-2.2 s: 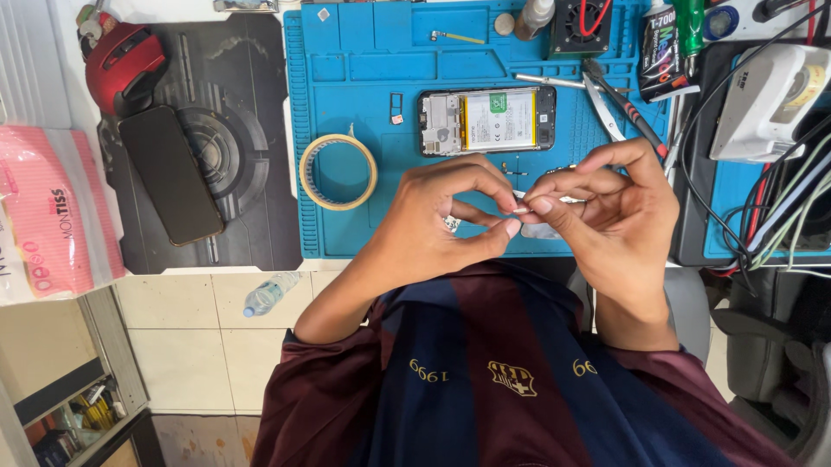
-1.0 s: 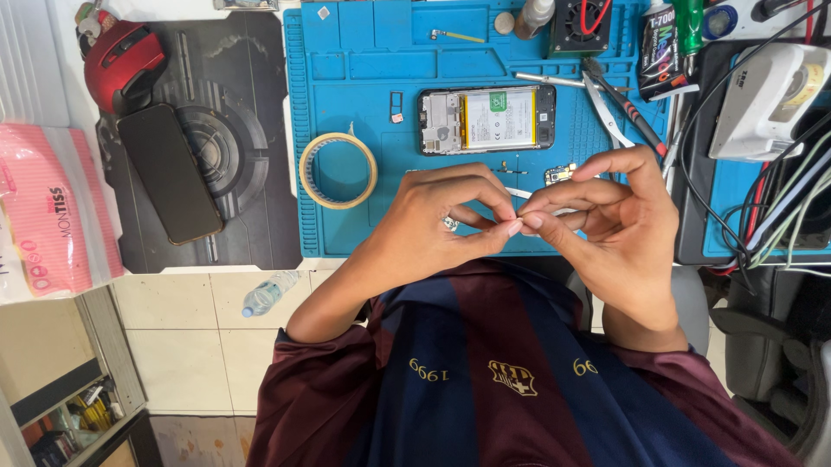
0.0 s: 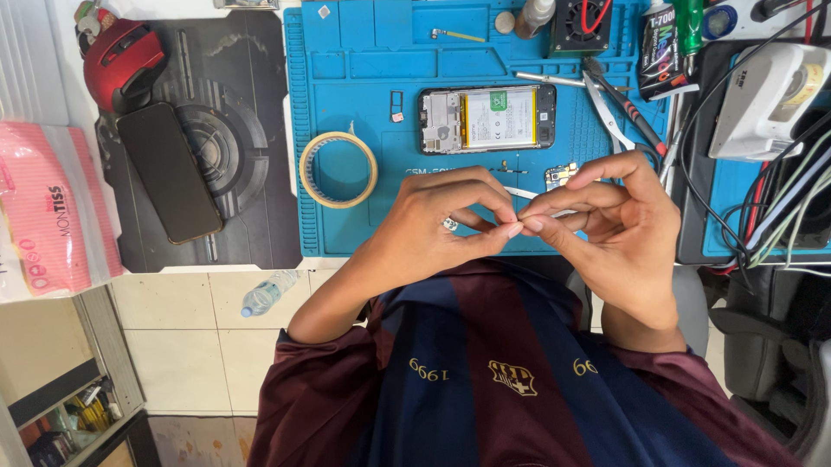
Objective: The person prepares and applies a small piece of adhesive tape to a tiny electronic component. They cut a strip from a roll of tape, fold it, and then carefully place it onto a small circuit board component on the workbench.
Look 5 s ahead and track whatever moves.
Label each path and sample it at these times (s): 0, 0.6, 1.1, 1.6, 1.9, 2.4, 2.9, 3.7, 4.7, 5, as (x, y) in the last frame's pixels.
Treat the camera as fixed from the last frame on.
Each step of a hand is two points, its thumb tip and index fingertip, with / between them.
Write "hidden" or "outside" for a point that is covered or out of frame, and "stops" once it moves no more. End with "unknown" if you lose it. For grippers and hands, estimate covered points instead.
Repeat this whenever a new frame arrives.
tiny flex cable component with adhesive tape: (525, 221) (525, 228) (536, 246) (532, 232) (531, 225) (533, 207) (541, 191) (564, 182) stops
left hand: (516, 227)/(513, 218) (515, 232)/(513, 221) (506, 247)/(516, 242) (495, 232)/(515, 227) (493, 228)/(513, 223) (497, 216)/(505, 208) (536, 201)/(537, 182) (544, 190)/(543, 177) (548, 189)/(544, 172) (551, 191)/(546, 177)
right hand: (538, 216)/(576, 177) (543, 223)/(578, 186) (565, 228)/(584, 191) (548, 222)/(579, 179) (544, 224)/(580, 170) (548, 200)/(593, 160) (562, 187)/(619, 143) (559, 186)/(564, 178) stops

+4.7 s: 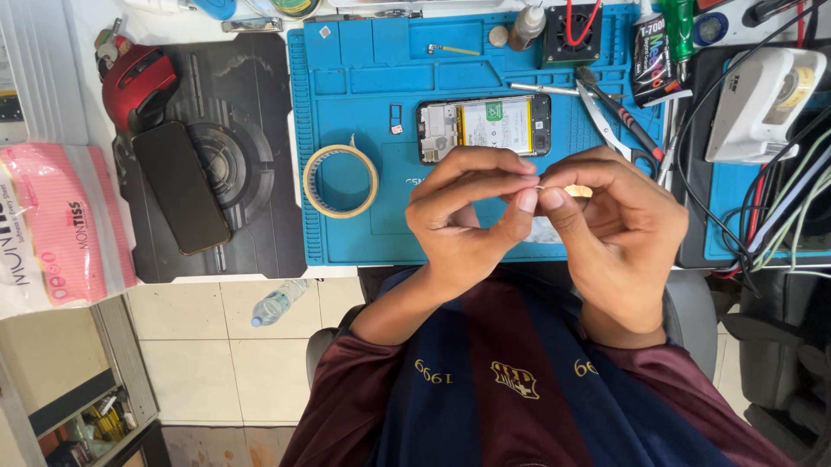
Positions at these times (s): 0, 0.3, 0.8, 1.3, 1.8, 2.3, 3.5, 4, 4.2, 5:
tiny flex cable component with adhesive tape: (553, 189) (555, 189) (553, 194) (551, 195) (553, 193) (553, 193) (546, 203) (545, 211) (545, 211) (545, 202)
left hand: (536, 192)/(530, 175) (538, 194)/(532, 180) (536, 197)/(523, 189) (535, 201)/(527, 193) (539, 209)/(538, 199) (542, 199)/(531, 189) (536, 203)/(528, 193) (535, 213)/(524, 199) stops
right hand: (544, 192)/(550, 187) (547, 191)/(552, 186) (541, 199)/(546, 193) (547, 197)/(556, 186) (551, 190)/(555, 190) (552, 192)/(553, 192) (549, 199)/(551, 204) (544, 201)/(548, 206) (545, 199)/(547, 207) (551, 203)/(553, 202)

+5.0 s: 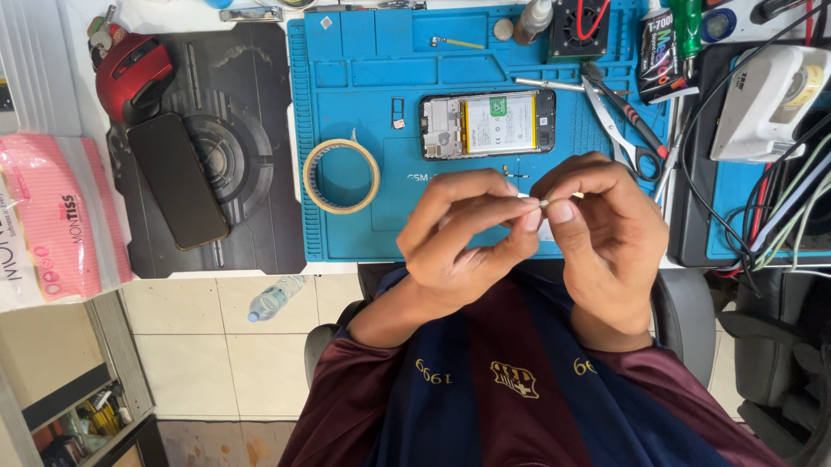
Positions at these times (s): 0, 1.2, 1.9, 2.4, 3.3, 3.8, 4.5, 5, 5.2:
tiny flex cable component with adhesive tape: (549, 201) (549, 199) (548, 199) (548, 201) (552, 178) (551, 178) (550, 185) stops
left hand: (537, 207)/(523, 196) (542, 206)/(529, 196) (542, 208)/(527, 198) (540, 205)/(529, 198) (538, 190)/(538, 170) (548, 194)/(533, 169) (547, 197)/(533, 176) (549, 201)/(531, 169) (548, 197)/(538, 173)
right hand: (554, 202)/(557, 202) (555, 201)/(554, 203) (553, 203)/(551, 204) (553, 203)/(552, 204) (561, 175)/(551, 173) (555, 176)/(552, 178) (551, 188)/(552, 187) stops

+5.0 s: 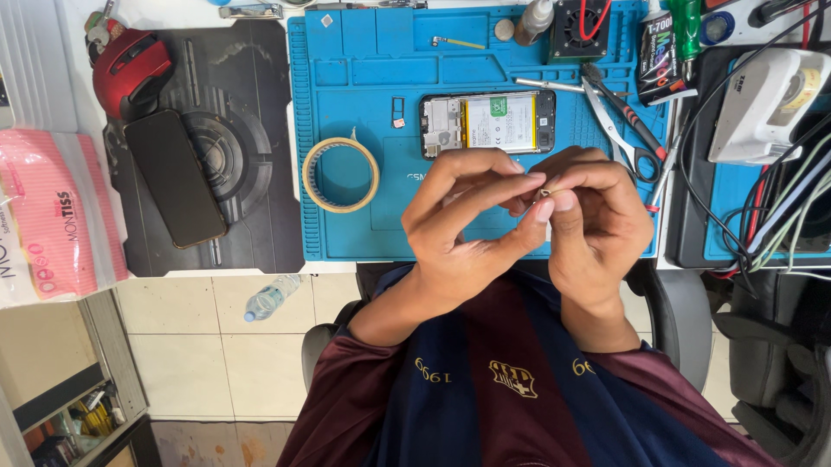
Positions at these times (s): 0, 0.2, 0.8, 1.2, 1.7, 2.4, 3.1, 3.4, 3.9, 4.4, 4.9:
tiny flex cable component with adhesive tape: (548, 192) (553, 191) (552, 191) (553, 188) (555, 184) (558, 177) (555, 175) (555, 177) (544, 185) (544, 183) (547, 175)
left hand: (551, 202)/(534, 171) (551, 199)/(541, 175) (539, 190)/(535, 179) (537, 196)/(539, 174) (546, 190)/(532, 172) (538, 180)/(540, 163) (533, 182)/(534, 169) (537, 183)/(534, 169) (525, 187)/(522, 168) (530, 185)/(517, 173) (524, 179)/(533, 166)
right hand: (553, 191)/(553, 190) (552, 189)/(554, 188) (553, 188)/(555, 188) (552, 188)/(551, 187) (548, 182)/(553, 182) (555, 179)/(554, 171) (551, 176)/(552, 169) (549, 177)/(552, 170) (537, 181)/(537, 175) (533, 176)/(540, 172) (555, 173)/(550, 170)

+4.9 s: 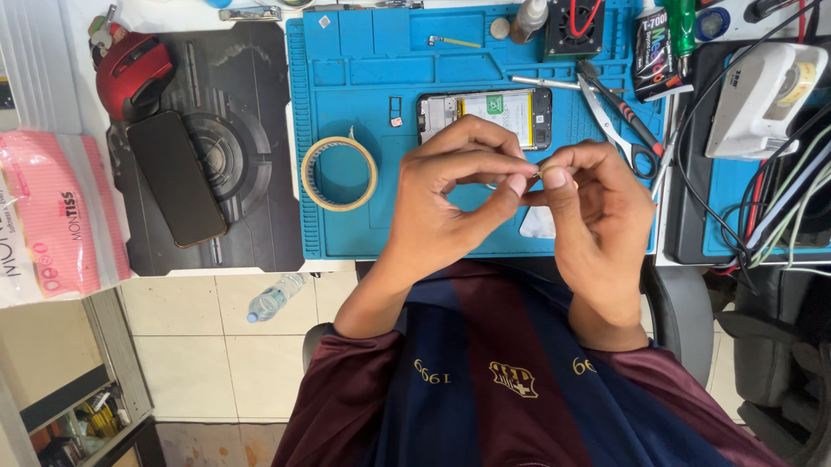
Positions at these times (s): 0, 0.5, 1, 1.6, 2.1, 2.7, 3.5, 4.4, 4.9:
left hand: (522, 177)/(531, 163) (523, 181)/(520, 170) (540, 187)/(537, 167) (537, 189)/(532, 172) (531, 189)/(526, 178) (527, 192)/(528, 175) (527, 190)/(524, 176) (534, 191)/(526, 176) (534, 199)/(532, 179)
right hand: (553, 171)/(548, 168) (577, 174)/(543, 168) (564, 177)/(557, 176) (559, 176)/(556, 176) (544, 183)/(547, 178) (545, 190)/(546, 182) (539, 187)/(545, 179) (538, 177)/(549, 173) (545, 182)/(553, 180)

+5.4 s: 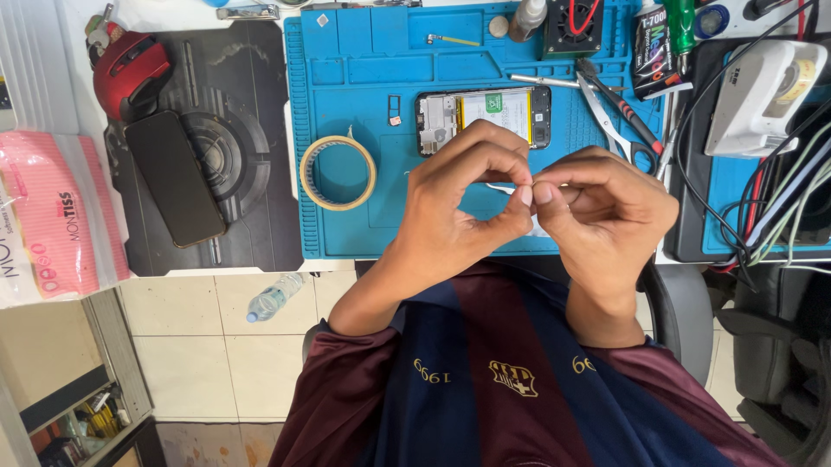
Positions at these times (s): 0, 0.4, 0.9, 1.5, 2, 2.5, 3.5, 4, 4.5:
tiny flex cable component with adhesive tape: (539, 183) (529, 163) (527, 155) (538, 173) (544, 173) (540, 155) (546, 161) stops
left hand: (531, 193)/(520, 175) (522, 170)/(517, 159) (522, 158)/(512, 146) (530, 179)/(521, 162) (535, 175)/(528, 158) (535, 175)/(531, 155) (538, 177)/(537, 157) (536, 175)/(525, 160) (540, 173)/(528, 158)
right hand: (536, 184)/(545, 177) (539, 170)/(540, 152) (532, 164)/(535, 147) (539, 172)/(547, 160) (540, 164)/(551, 154) (546, 159)/(551, 154) (548, 165)/(557, 158) (545, 168)/(549, 153) (545, 168)/(553, 163)

